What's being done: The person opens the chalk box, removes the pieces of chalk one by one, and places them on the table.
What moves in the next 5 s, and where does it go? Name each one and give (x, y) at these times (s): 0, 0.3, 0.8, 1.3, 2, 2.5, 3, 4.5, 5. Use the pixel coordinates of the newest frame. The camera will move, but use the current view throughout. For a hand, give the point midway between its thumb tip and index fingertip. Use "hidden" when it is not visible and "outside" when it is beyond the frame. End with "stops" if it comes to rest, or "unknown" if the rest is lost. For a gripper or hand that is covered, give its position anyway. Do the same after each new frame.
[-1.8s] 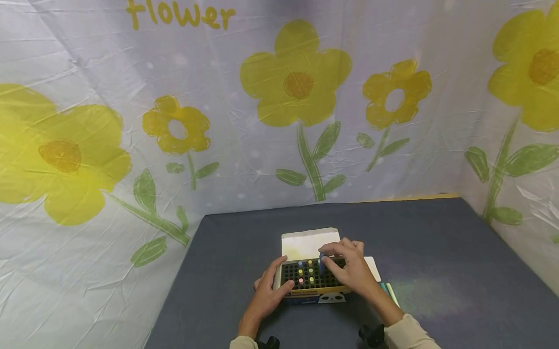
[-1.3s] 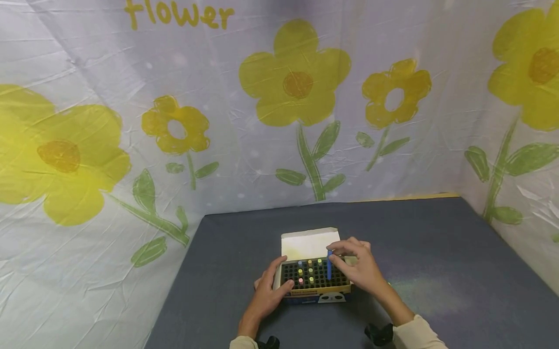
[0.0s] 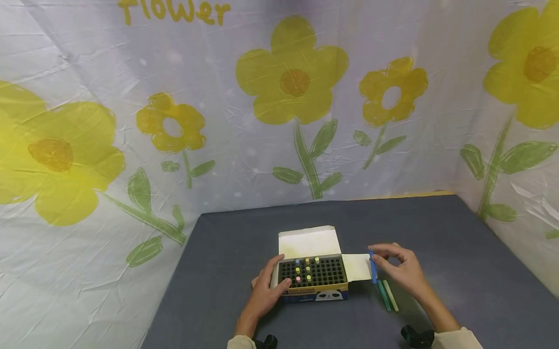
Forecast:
blue chalk stick: (374, 269) (386, 277) (398, 291) (397, 294) stops
right hand: (365, 253) (378, 259) (387, 273) (383, 279) (381, 278) (372, 260) (350, 256) (313, 260) (312, 260)

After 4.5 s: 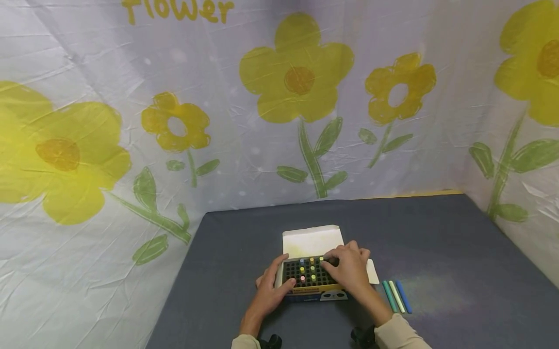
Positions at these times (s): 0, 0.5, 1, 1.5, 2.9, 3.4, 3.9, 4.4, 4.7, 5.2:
pale green chalk stick: (321, 259) (321, 259) (321, 258) (320, 255) (348, 261) (378, 265) (405, 279) (411, 293) stops
right hand: (317, 259) (316, 259) (316, 257) (314, 254) (342, 246) (370, 250) (394, 263) (397, 277) stops

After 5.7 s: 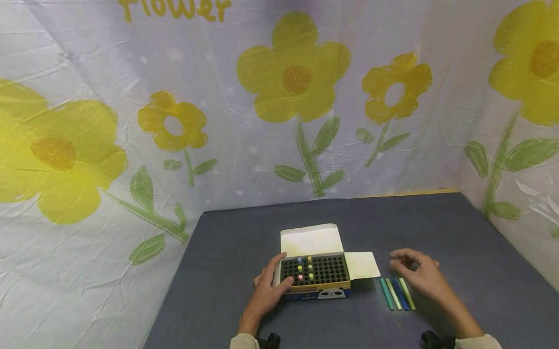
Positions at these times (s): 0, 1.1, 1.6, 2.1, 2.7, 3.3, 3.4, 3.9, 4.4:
right hand: (384, 258) (339, 254) (316, 263) (305, 274) stops

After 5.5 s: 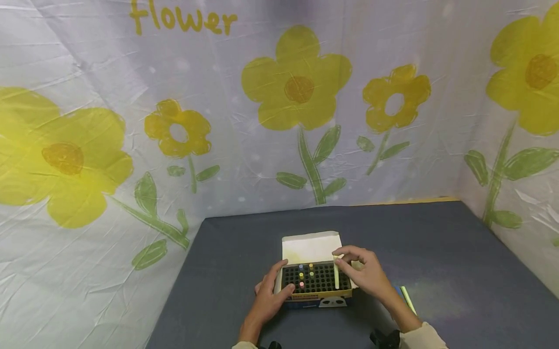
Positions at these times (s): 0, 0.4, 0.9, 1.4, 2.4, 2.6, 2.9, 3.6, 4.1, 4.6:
pale green chalk stick: (336, 274) (365, 272) (396, 282) (415, 298) (416, 303) stops
right hand: (329, 257) (357, 257) (386, 266) (399, 281) (398, 284) (392, 274) (377, 262) (336, 264) (317, 267) (307, 274)

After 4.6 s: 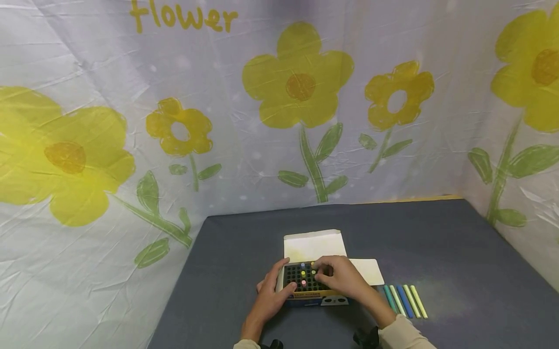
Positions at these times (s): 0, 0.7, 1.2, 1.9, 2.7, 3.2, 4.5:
light green chalk stick: (314, 272) (314, 272) (313, 269) (314, 265) (343, 265) (375, 265) (427, 298)
right hand: (308, 273) (307, 272) (305, 270) (306, 256) (338, 250) (366, 250) (411, 282)

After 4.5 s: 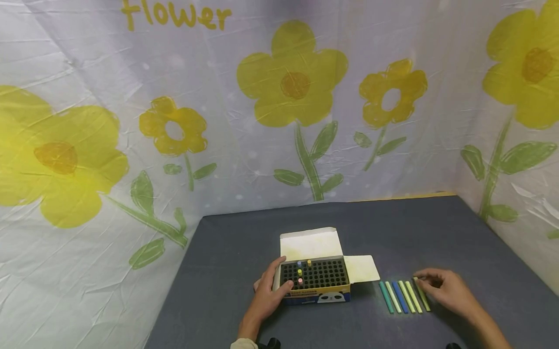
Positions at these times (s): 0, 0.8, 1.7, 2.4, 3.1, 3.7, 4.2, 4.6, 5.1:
right hand: (406, 278) (404, 277) (368, 250) (325, 255) (306, 264) (304, 263) (304, 262) (302, 259) (301, 254)

